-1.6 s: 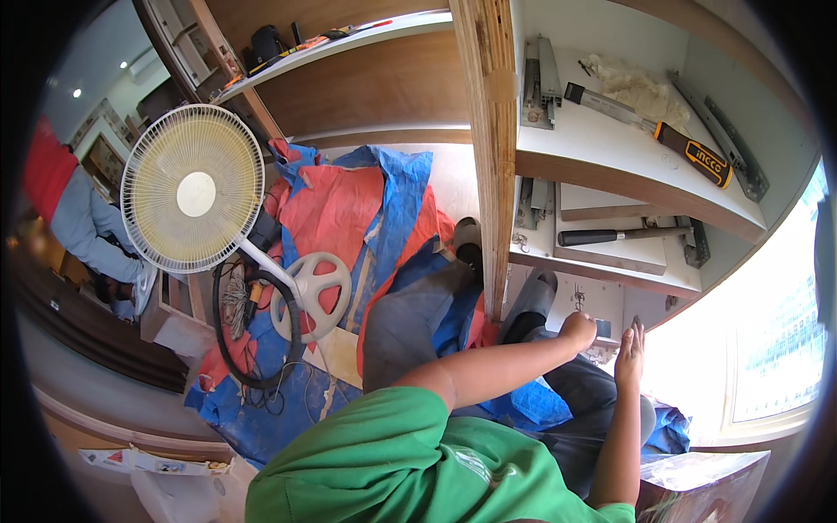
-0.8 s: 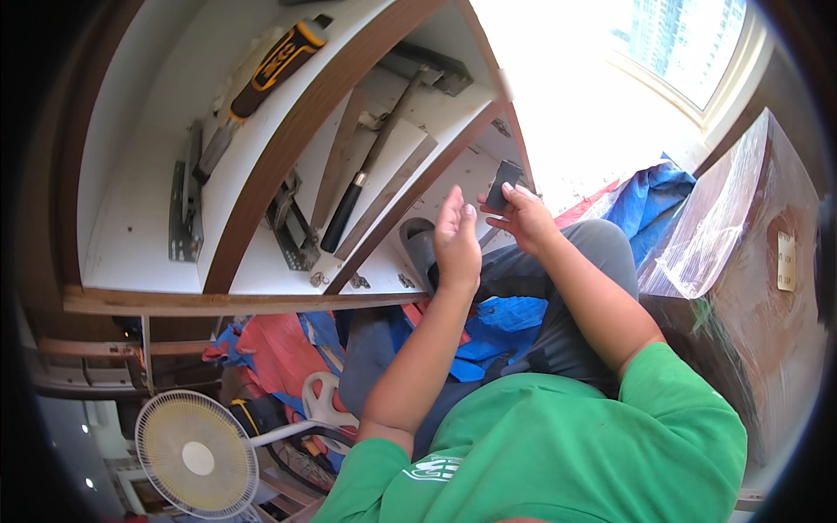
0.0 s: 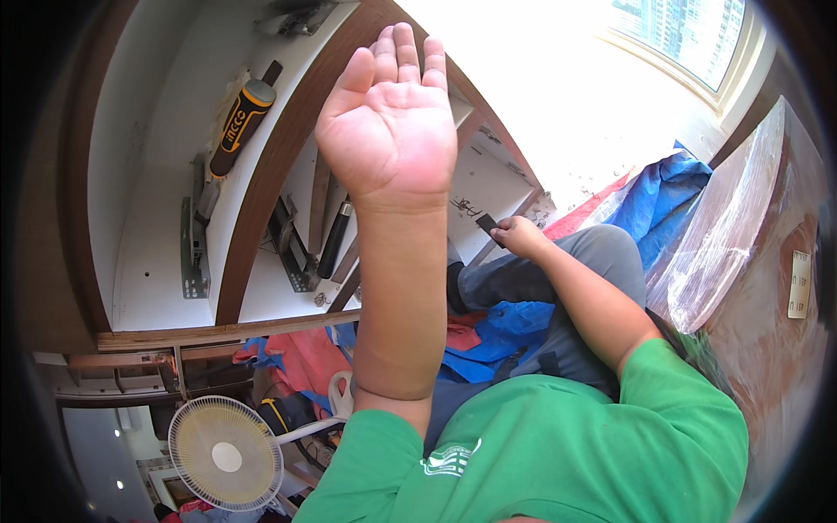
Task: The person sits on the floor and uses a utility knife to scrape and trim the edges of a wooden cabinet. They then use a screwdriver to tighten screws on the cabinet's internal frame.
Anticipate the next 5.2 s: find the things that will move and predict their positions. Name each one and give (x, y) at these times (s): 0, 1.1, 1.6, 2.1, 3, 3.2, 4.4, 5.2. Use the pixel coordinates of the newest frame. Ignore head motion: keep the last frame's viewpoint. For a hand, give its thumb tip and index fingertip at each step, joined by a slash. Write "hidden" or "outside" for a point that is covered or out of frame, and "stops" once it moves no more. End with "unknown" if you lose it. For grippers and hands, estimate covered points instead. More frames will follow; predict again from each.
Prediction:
flat dark metal scraper blade: (489, 228) (516, 186) (409, 129) (427, 43) (444, 24) (432, 18) (449, 109) (438, 59)
left hand: (361, 57)/(380, 36) (267, 245)/(282, 198) (393, 266)/(396, 233) (467, 313)/(470, 317) (478, 317)/(478, 319) stops
right hand: (491, 232)/(498, 236) (517, 197)/(511, 185) (419, 138)/(407, 106) (432, 42)/(415, 21) (448, 19)/(452, 22) (439, 6)/(440, 11) (466, 134)/(438, 86) (455, 44)/(436, 56)

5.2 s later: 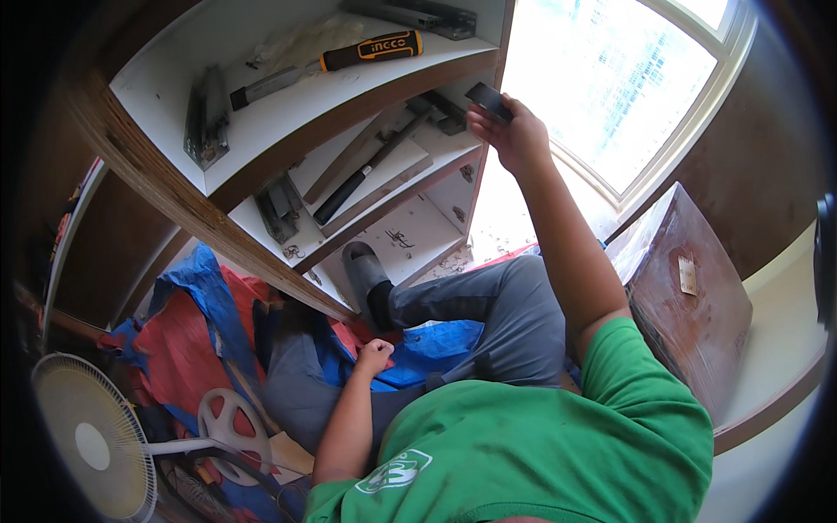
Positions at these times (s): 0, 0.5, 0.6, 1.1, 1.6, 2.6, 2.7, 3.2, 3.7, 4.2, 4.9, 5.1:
flat dark metal scraper blade: (489, 102) (490, 76) (479, 79) (486, 77) (448, 91) (423, 108) (387, 128) (297, 180) (338, 148) (410, 111) (363, 136) (332, 171)
right hand: (507, 99)/(486, 100) (506, 70)/(489, 68) (494, 71)/(476, 69) (500, 71)/(484, 65) (466, 82)/(448, 79) (429, 101)/(401, 103) (403, 111)/(373, 114) (335, 150)/(305, 159) (359, 132)/(332, 140) (434, 100)/(406, 100) (380, 121)/(368, 125) (354, 168)/(338, 173)

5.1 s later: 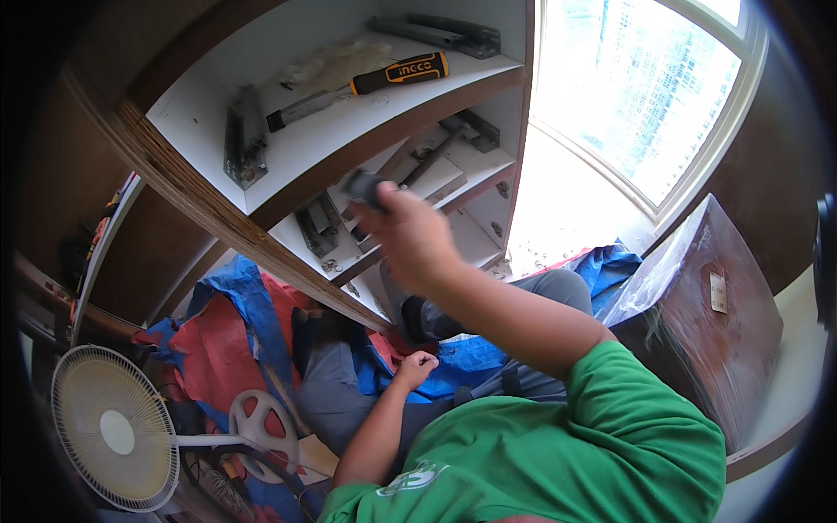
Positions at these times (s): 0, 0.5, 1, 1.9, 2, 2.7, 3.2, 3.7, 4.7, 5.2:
flat dark metal scraper blade: (368, 191) (509, 249) (501, 263) (504, 264) (504, 264) (513, 255) (442, 176) (414, 149) (305, 229) (293, 228)
left hand: (436, 360)/(435, 362) (351, 202)/(356, 171) (405, 151)/(415, 133) (365, 171)/(377, 153) (325, 202)/(332, 180) (276, 241)/(287, 213) (424, 313)/(426, 327) (423, 359)/(419, 349) (349, 305)/(358, 286) (299, 253)/(299, 230)
right hand: (388, 188)/(373, 192) (512, 251)/(504, 252) (504, 262)/(498, 264) (508, 262)/(502, 267) (509, 262)/(504, 266) (520, 253)/(512, 255) (465, 177)/(443, 179) (425, 138)/(404, 134) (320, 223)/(306, 222) (308, 219)/(288, 239)

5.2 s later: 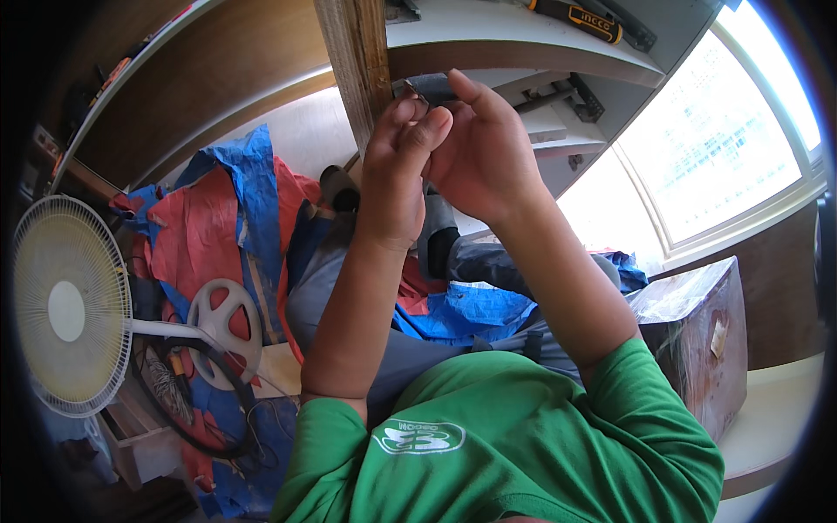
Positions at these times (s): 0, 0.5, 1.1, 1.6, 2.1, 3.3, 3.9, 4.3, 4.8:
flat dark metal scraper blade: (432, 90) (413, 90) (431, 85) (449, 83) (407, 86) (484, 266) (491, 264) (490, 263) (484, 262)
left hand: (436, 119)/(434, 97) (373, 122)/(402, 111) (392, 252)/(399, 255) (415, 263)/(413, 271) (415, 262)/(412, 273) (429, 74)/(469, 28) (476, 67)/(519, 28) (386, 76)/(430, 21) (547, 78)/(592, 60)
right hand: (452, 90)/(422, 99) (428, 94)/(404, 116) (452, 87)/(425, 98) (468, 81)/(440, 88) (437, 75)/(406, 92) (492, 280)/(485, 274) (499, 276)/(490, 268) (495, 276)/(487, 263) (492, 278)/(483, 268)

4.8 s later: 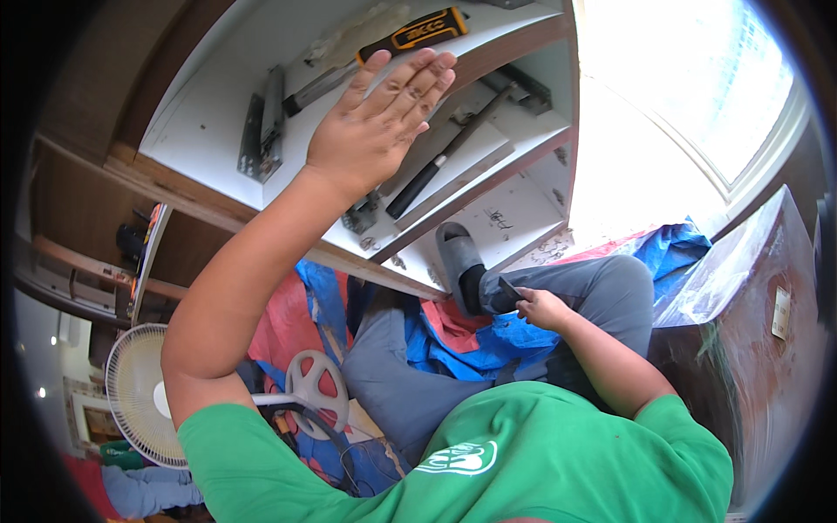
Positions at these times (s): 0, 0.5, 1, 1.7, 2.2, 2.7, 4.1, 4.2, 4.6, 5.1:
flat dark metal scraper blade: (510, 290) (514, 287) (522, 283) (522, 267) (500, 285) (515, 249) (593, 196) stops
left hand: (423, 122)/(450, 71) (552, 78)/(575, 42) (447, 139)/(463, 90) (436, 306)/(427, 312) (479, 304)/(483, 314) (488, 299)/(497, 309) (500, 321)/(496, 329) (500, 322)/(496, 328) (500, 322)/(495, 327) (501, 329)/(499, 325)
right hand: (520, 305)/(513, 295) (523, 301)/(516, 297) (530, 297)/(525, 299) (530, 278)/(529, 282) (511, 287)/(507, 291) (533, 254)/(524, 230) (611, 195)/(611, 195) (613, 197)/(613, 198) stops

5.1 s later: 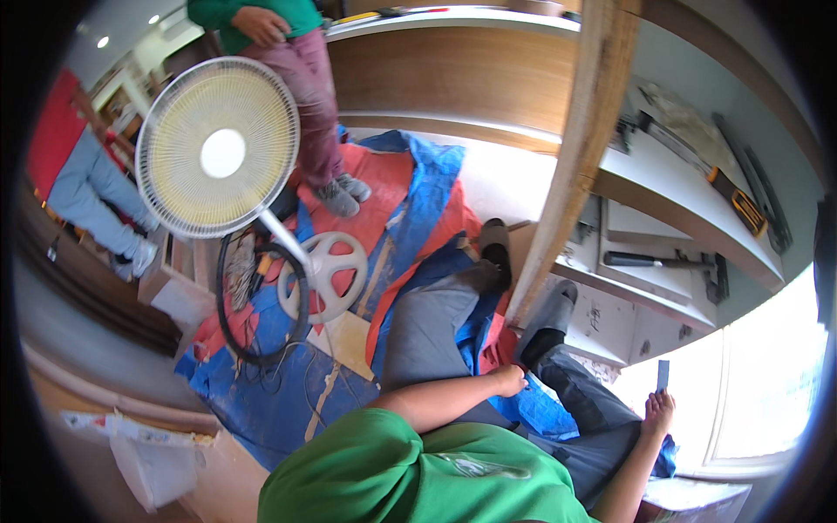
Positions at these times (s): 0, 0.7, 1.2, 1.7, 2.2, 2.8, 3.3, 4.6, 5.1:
flat dark metal scraper blade: (663, 377) (742, 333) (741, 312) (650, 334) (629, 324) (655, 157) stops
chisel with black and orange handle: (711, 174) (711, 174) (711, 174) (711, 174) (711, 174) (692, 152) (744, 136) (657, 315) (598, 332)
left hand: (522, 388)/(520, 383) (506, 404)/(510, 389) (513, 399)/(505, 396) (600, 360)/(604, 356) (609, 334)/(607, 329) (539, 368)/(537, 361) (538, 373)/(535, 368) (622, 375)/(633, 361) (616, 275)/(618, 269)
right hand: (668, 391)/(666, 391) (732, 354)/(730, 355) (733, 339)/(728, 347) (661, 354)/(659, 359) (638, 336)/(639, 334) (680, 147)/(681, 131) (735, 142)/(741, 128) (657, 325)/(639, 308) (596, 304)/(595, 296)

